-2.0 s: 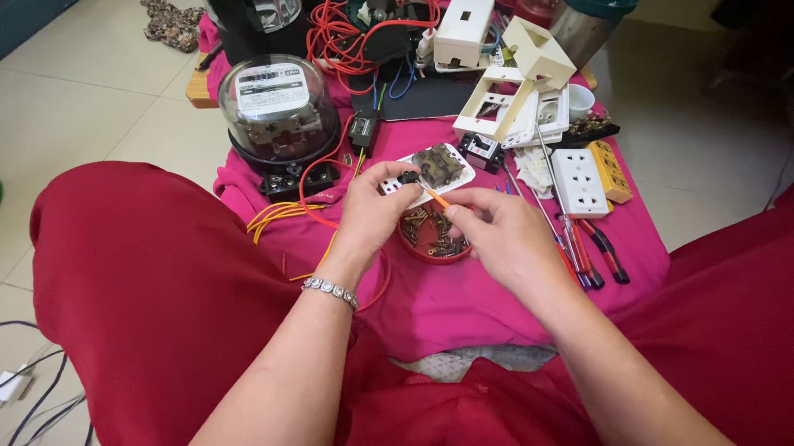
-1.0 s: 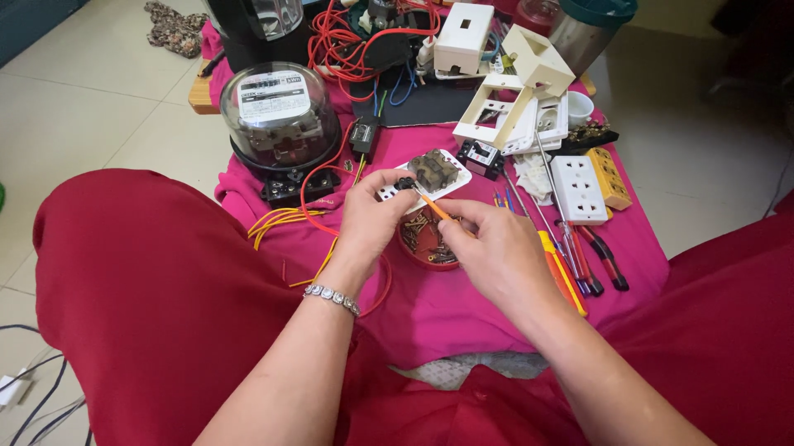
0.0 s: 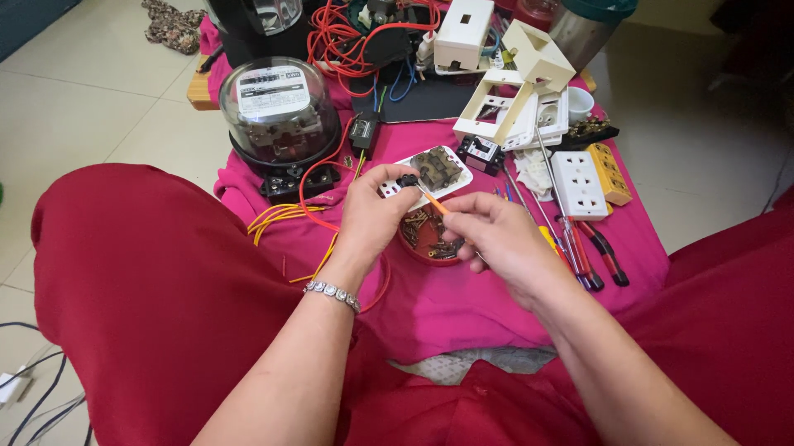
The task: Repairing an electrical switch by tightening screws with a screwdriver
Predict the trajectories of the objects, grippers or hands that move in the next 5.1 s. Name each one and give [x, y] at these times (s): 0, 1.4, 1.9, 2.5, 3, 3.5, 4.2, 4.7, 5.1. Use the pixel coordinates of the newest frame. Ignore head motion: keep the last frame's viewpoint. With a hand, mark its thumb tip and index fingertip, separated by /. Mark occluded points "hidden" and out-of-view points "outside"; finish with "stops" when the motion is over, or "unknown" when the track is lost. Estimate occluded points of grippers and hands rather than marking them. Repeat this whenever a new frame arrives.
small orange tester screwdriver: [445, 213] [456, 223] [455, 219] [459, 226] [447, 210] [447, 214] [462, 231] [461, 230] [442, 207]
right hand: [447, 218]/[445, 209] [444, 219]/[448, 214] [451, 209]/[448, 212] [453, 202]/[446, 213] [448, 213]/[443, 209] [444, 217]/[446, 210] [449, 206]/[448, 214] [447, 204]/[444, 214] [444, 210]/[442, 217]

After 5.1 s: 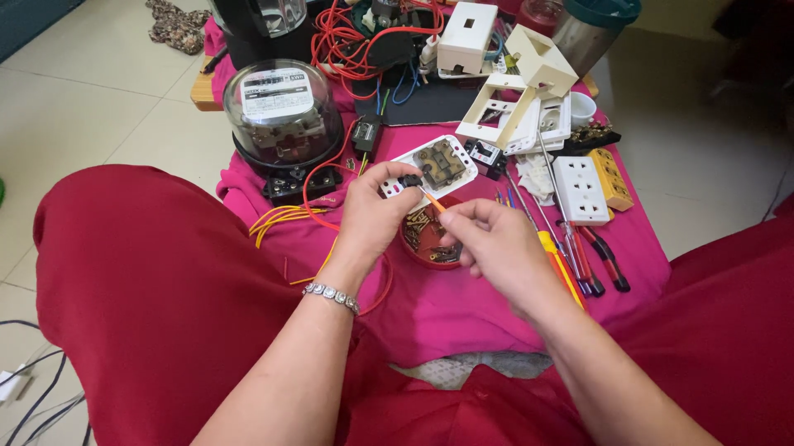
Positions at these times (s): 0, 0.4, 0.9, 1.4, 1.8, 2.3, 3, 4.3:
white switch and socket plate: [429, 171] [432, 170] [433, 167] [439, 171] [389, 158] [393, 167] [406, 178] [414, 174]
small orange tester screwdriver: [445, 212] [449, 216] [465, 230] [523, 207] [509, 206] [502, 209] [451, 198] [464, 210]
left hand: [423, 199]/[424, 175] [425, 199]/[426, 175] [423, 194]/[420, 170] [424, 175]/[415, 160] [395, 156]/[371, 143] [405, 191]/[382, 157] [404, 199]/[399, 168] [426, 199]/[420, 163]
right hand: [447, 215]/[445, 222] [451, 212]/[446, 220] [455, 202]/[440, 217] [505, 161]/[496, 175] [482, 222]/[494, 219] [496, 231]/[498, 216] [454, 209]/[450, 186] [467, 201]/[450, 199]

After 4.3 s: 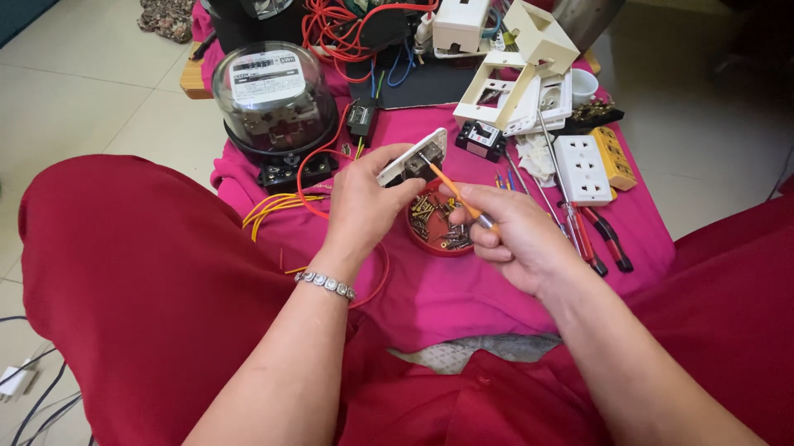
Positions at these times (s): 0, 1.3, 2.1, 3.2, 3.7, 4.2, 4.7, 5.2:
white switch and socket plate: [411, 161] [387, 157] [389, 151] [395, 171] [394, 162] [391, 160] stops
small orange tester screwdriver: [460, 197] [510, 177] [488, 214] stops
long red-handled screwdriver: [566, 198] [566, 198] [569, 202] [493, 239] [484, 242] stops
left hand: [423, 187]/[417, 149] [400, 178]/[383, 149] [398, 175]/[382, 149] [396, 195]/[392, 164] [401, 186]/[391, 154] [397, 184]/[391, 153] stops
right hand: [465, 188]/[449, 186] [520, 196]/[514, 179] [572, 214]/[586, 193] [495, 246]/[492, 227] [488, 233]/[475, 224] [484, 256]/[473, 225] [483, 253]/[487, 230] [494, 231]/[484, 227]

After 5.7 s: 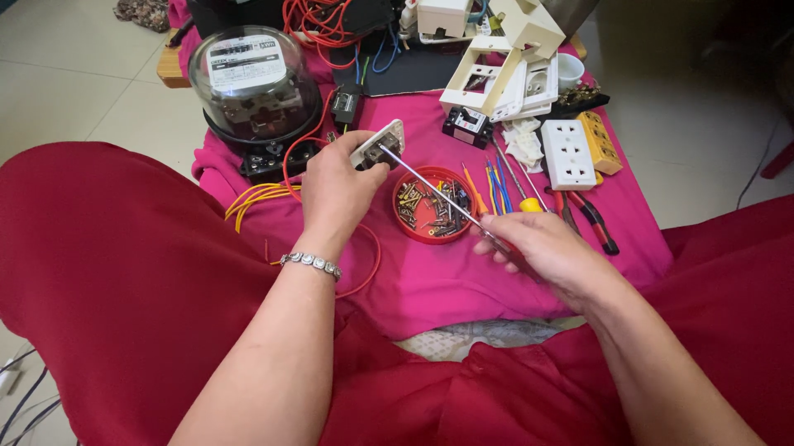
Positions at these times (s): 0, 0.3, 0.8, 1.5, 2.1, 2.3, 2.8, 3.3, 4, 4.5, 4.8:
white switch and socket plate: [377, 146] [388, 151] [397, 151] [397, 155] [386, 145] [386, 145] [384, 144] [384, 142] [392, 137] [396, 149] [393, 150]
long red-handled screwdriver: [475, 223] [473, 228] [474, 232] [475, 228] [498, 247] [497, 253] [498, 247] [496, 246] [498, 238] stops
left hand: [382, 173]/[378, 141] [389, 178]/[389, 146] [396, 177]/[397, 144] [395, 180]/[399, 149] [387, 171]/[386, 140] [388, 171]/[384, 140] [388, 169]/[383, 137] [388, 169]/[383, 136] [395, 166]/[415, 172] [408, 191]/[412, 186] [400, 190]/[411, 187]
right hand: [486, 220]/[478, 235] [473, 234]/[466, 234] [467, 230]/[463, 230] [470, 230]/[469, 230] [497, 253]/[499, 258] [494, 258]/[496, 264] [496, 252]/[497, 260] [495, 249]/[494, 256] [491, 234]/[495, 249] [496, 232]/[500, 245] [496, 231]/[500, 245]

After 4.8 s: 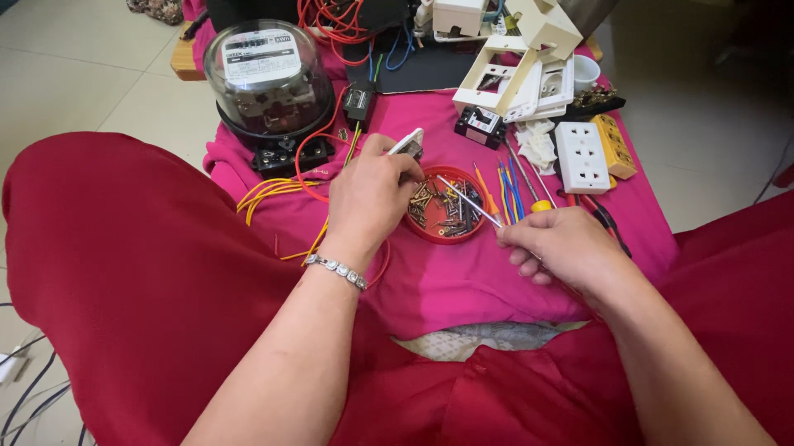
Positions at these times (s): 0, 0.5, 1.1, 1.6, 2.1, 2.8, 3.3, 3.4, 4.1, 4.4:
white switch and socket plate: [404, 147] [378, 144] [393, 134] [397, 132] [393, 132] [400, 134] [404, 137] [405, 138] [413, 144] [414, 145]
long red-handled screwdriver: [512, 235] [496, 214] [479, 218] [475, 225] [468, 232] [472, 231] [471, 233] [471, 236] [476, 243] [476, 246]
left hand: [410, 188]/[421, 185] [381, 145]/[340, 102] [396, 159]/[395, 119] [401, 160]/[398, 121] [408, 153]/[395, 120] [412, 160]/[398, 128] [414, 161]/[406, 130] [415, 162]/[406, 131] [423, 168]/[416, 136] [425, 169]/[417, 137]
right hand: [507, 232]/[510, 246] [496, 222]/[481, 205] [485, 222]/[468, 208] [475, 218]/[451, 207] [470, 217]/[433, 215] [470, 215]/[454, 227] [460, 224]/[453, 227] [462, 220]/[449, 227] [463, 220]/[452, 229] [455, 227]/[456, 232]

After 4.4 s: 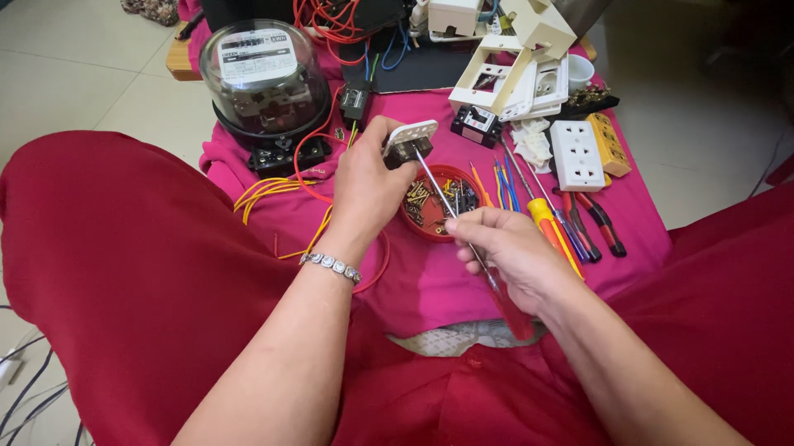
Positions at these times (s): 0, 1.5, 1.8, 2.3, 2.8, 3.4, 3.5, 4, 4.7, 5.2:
white switch and socket plate: [408, 142] [394, 131] [391, 130] [381, 123] [387, 139] [400, 139] [401, 138] [408, 139] [414, 146] [421, 144]
long red-handled screwdriver: [470, 243] [491, 237] [496, 234] [494, 235] [480, 225] [472, 225] [471, 226] [465, 227] [469, 232] [473, 238]
left hand: [419, 167]/[411, 134] [417, 166]/[419, 162] [411, 165]/[418, 158] [397, 144]/[411, 132] [398, 134]/[363, 102] [409, 162]/[388, 127] [408, 160]/[389, 123] [410, 166]/[398, 125] [414, 175]/[411, 132] [417, 175]/[417, 131]
right hand: [450, 224]/[451, 229] [474, 220]/[472, 219] [479, 215]/[481, 215] [478, 225]/[477, 211] [465, 226]/[466, 201] [465, 218]/[452, 200] [464, 218]/[456, 200] [457, 217]/[446, 201] [461, 222]/[452, 209] [460, 218]/[448, 229]

